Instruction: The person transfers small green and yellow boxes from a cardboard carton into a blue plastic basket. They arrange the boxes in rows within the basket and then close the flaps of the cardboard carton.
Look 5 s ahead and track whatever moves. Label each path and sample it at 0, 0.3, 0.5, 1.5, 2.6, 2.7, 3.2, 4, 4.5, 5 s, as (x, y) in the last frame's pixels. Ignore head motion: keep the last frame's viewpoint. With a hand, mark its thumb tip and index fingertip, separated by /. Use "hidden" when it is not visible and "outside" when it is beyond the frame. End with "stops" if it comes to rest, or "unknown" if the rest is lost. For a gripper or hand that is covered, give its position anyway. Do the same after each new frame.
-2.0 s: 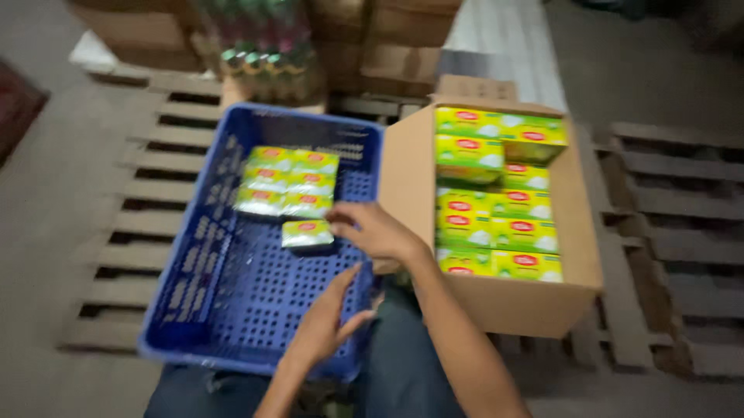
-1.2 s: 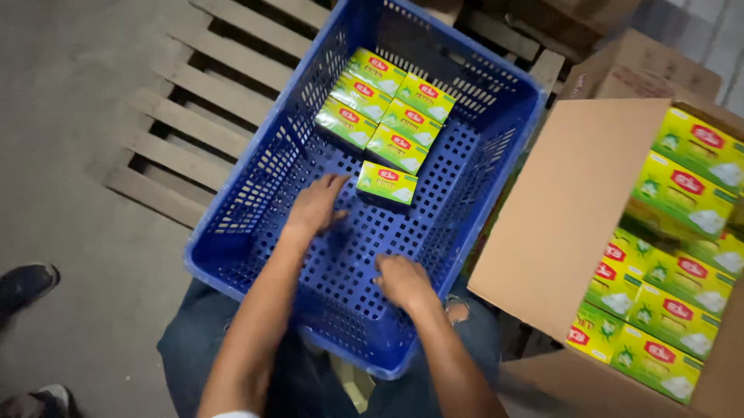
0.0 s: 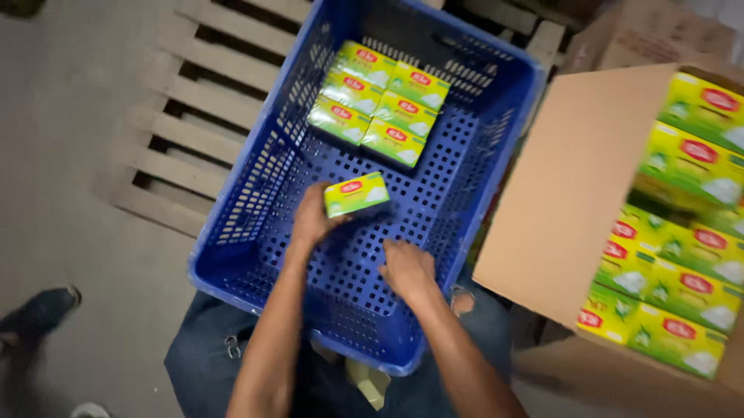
green and yellow tea box: (357, 195) (356, 201) (443, 239) (721, 233) (659, 212) (662, 212) (656, 206) (667, 213) stops
green and yellow tea box: (338, 120) (338, 120) (338, 120) (338, 120) (338, 120) (338, 120) (338, 120) (338, 120) (344, 129) (342, 141)
left hand: (347, 218)/(332, 183) (343, 228)/(322, 178) (395, 249)/(380, 178) (599, 325)/(641, 265) (577, 320)/(620, 275) (575, 323)/(619, 277) (589, 324)/(636, 279) (310, 203)/(318, 189) (335, 121)/(332, 113) (336, 127)/(333, 123)
right hand: (383, 269)/(388, 249) (420, 237)/(422, 213) (464, 271)/(491, 225) (701, 260)/outside (592, 225)/(645, 156) (594, 226)/(649, 156) (590, 224)/(640, 149) (356, 299)/(355, 281) (346, 301)/(346, 274) (350, 298)/(348, 270)

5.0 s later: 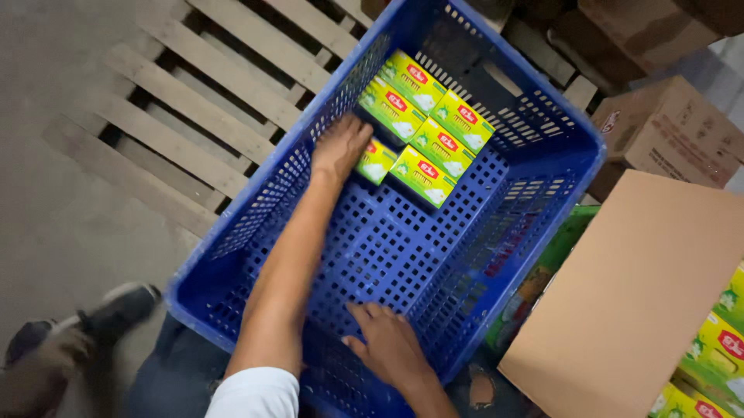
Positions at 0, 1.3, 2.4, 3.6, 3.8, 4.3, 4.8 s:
green and yellow tea box: (367, 156) outside (711, 406) (671, 373) (674, 369) (712, 409) (712, 409)
left hand: (364, 138)/(363, 132) outside outside outside outside outside/(463, 374) (355, 268)/(358, 225)
right hand: (346, 340)/(349, 305) outside outside (603, 388)/(710, 340) (634, 382)/(710, 330) (503, 343)/(496, 307) (363, 287)/(370, 264)

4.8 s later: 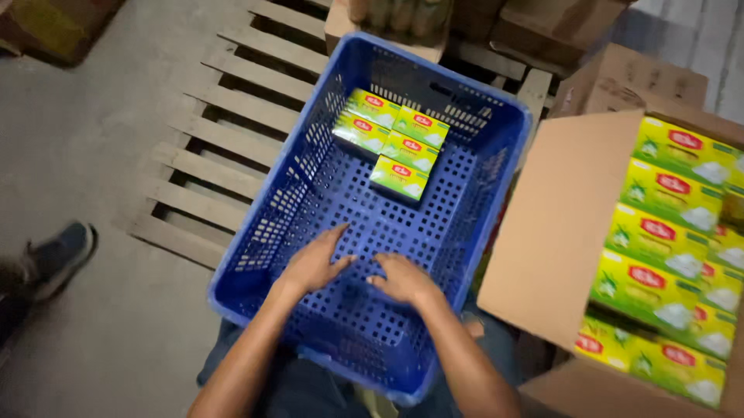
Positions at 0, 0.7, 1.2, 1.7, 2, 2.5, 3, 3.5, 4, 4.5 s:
green and yellow tea box: (399, 178) (402, 180) (394, 197) (374, 191) (458, 241) (603, 375) (687, 349) (629, 322) (618, 324) (607, 324)
left hand: (353, 258)/(349, 225) (377, 201)/(384, 159) (377, 212)/(377, 179) (364, 219)/(344, 169) (438, 274)/(415, 209) (555, 408)/(563, 309) (597, 390)/(613, 315) (604, 394)/(620, 311) (594, 391)/(612, 318) (595, 367)/(602, 309)
right hand: (368, 278)/(373, 260) (349, 312)/(355, 293) (347, 311)/(354, 292) (358, 282)/(356, 262) (457, 334)/(445, 314) (591, 412)/(621, 350) (685, 379)/(694, 315) (613, 351)/(626, 291) (585, 342)/(620, 277) (594, 275)/(655, 233)

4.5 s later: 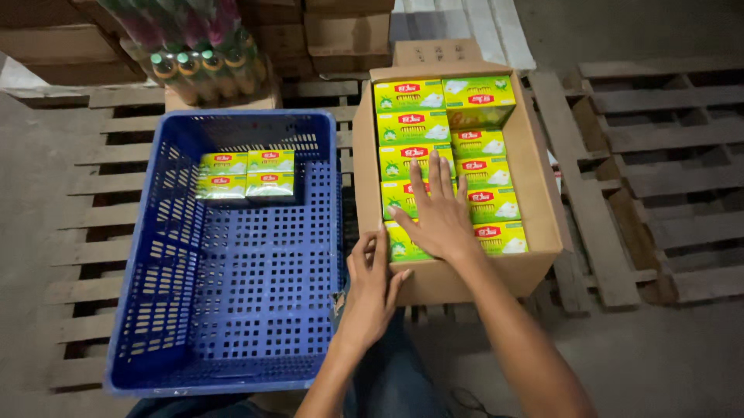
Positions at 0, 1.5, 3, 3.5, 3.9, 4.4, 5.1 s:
green and yellow tea box: (221, 186) (221, 186) (221, 186) (224, 191) (228, 190) (231, 201) (212, 256)
left hand: (406, 271)/(384, 227) (403, 278)/(383, 229) (211, 238)/(214, 214) (221, 210)/(218, 182) (221, 196)/(218, 180) (223, 203)/(222, 195) (223, 280)/(199, 255)
right hand: (391, 208)/(415, 160) (395, 184)/(420, 151) (266, 351)/(258, 327) (287, 352)/(272, 331) (295, 354)/(285, 334) (271, 345)/(263, 322) (254, 319)/(245, 296)

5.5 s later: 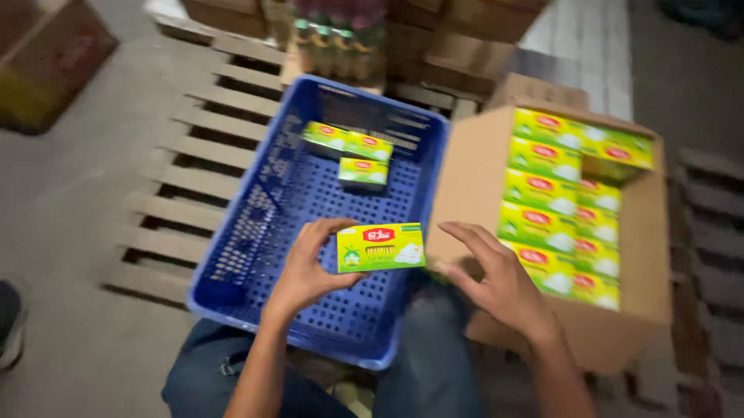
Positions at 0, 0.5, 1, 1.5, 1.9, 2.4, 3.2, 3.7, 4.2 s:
green and yellow tea box: (380, 247) (519, 305) (620, 252) (608, 211) (600, 186) (608, 172) (637, 178) (613, 177) (613, 179)
left hand: (365, 278)/(354, 222) (491, 332)/(493, 258) (543, 325)/(539, 269) (532, 341)/(544, 294) (531, 338)/(544, 292) (533, 334)/(543, 291) (535, 336)/(546, 294) (530, 335)/(544, 295) (527, 333)/(541, 294)
right hand: (443, 272)/(437, 228) (514, 341)/(510, 268) (633, 254)/(683, 223) (646, 176)/(679, 168) (647, 150)/(690, 147) (630, 190)/(616, 144) (639, 197)/(626, 149) (603, 204)/(595, 153) (581, 207)/(607, 152)

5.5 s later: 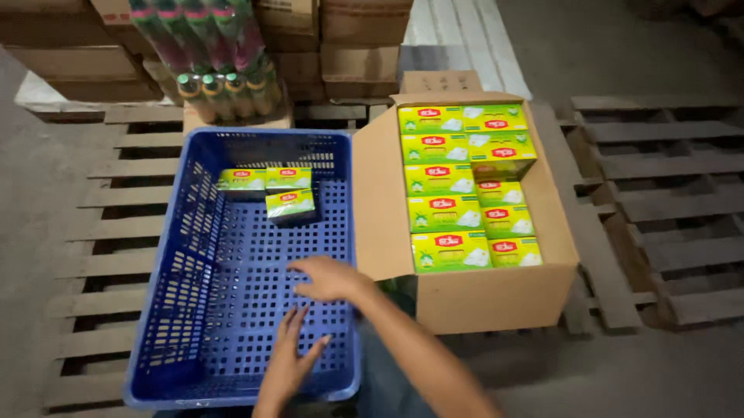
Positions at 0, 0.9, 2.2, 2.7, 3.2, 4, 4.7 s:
green and yellow tea box: (289, 203) (289, 203) (256, 234) (296, 311) (401, 283) (518, 173) (514, 173)
left hand: (326, 339)/(307, 306) (271, 264)/(258, 247) (252, 256)/(235, 234) (269, 292)/(270, 252) (361, 246)/(371, 231) (457, 278)/(453, 241) (452, 279)/(448, 243)
right hand: (295, 289)/(285, 267) (290, 349)/(290, 332) (295, 286)/(296, 281) (333, 306)/(291, 276) (430, 298)/(415, 247) (533, 197)/(513, 152) (497, 206)/(499, 152)

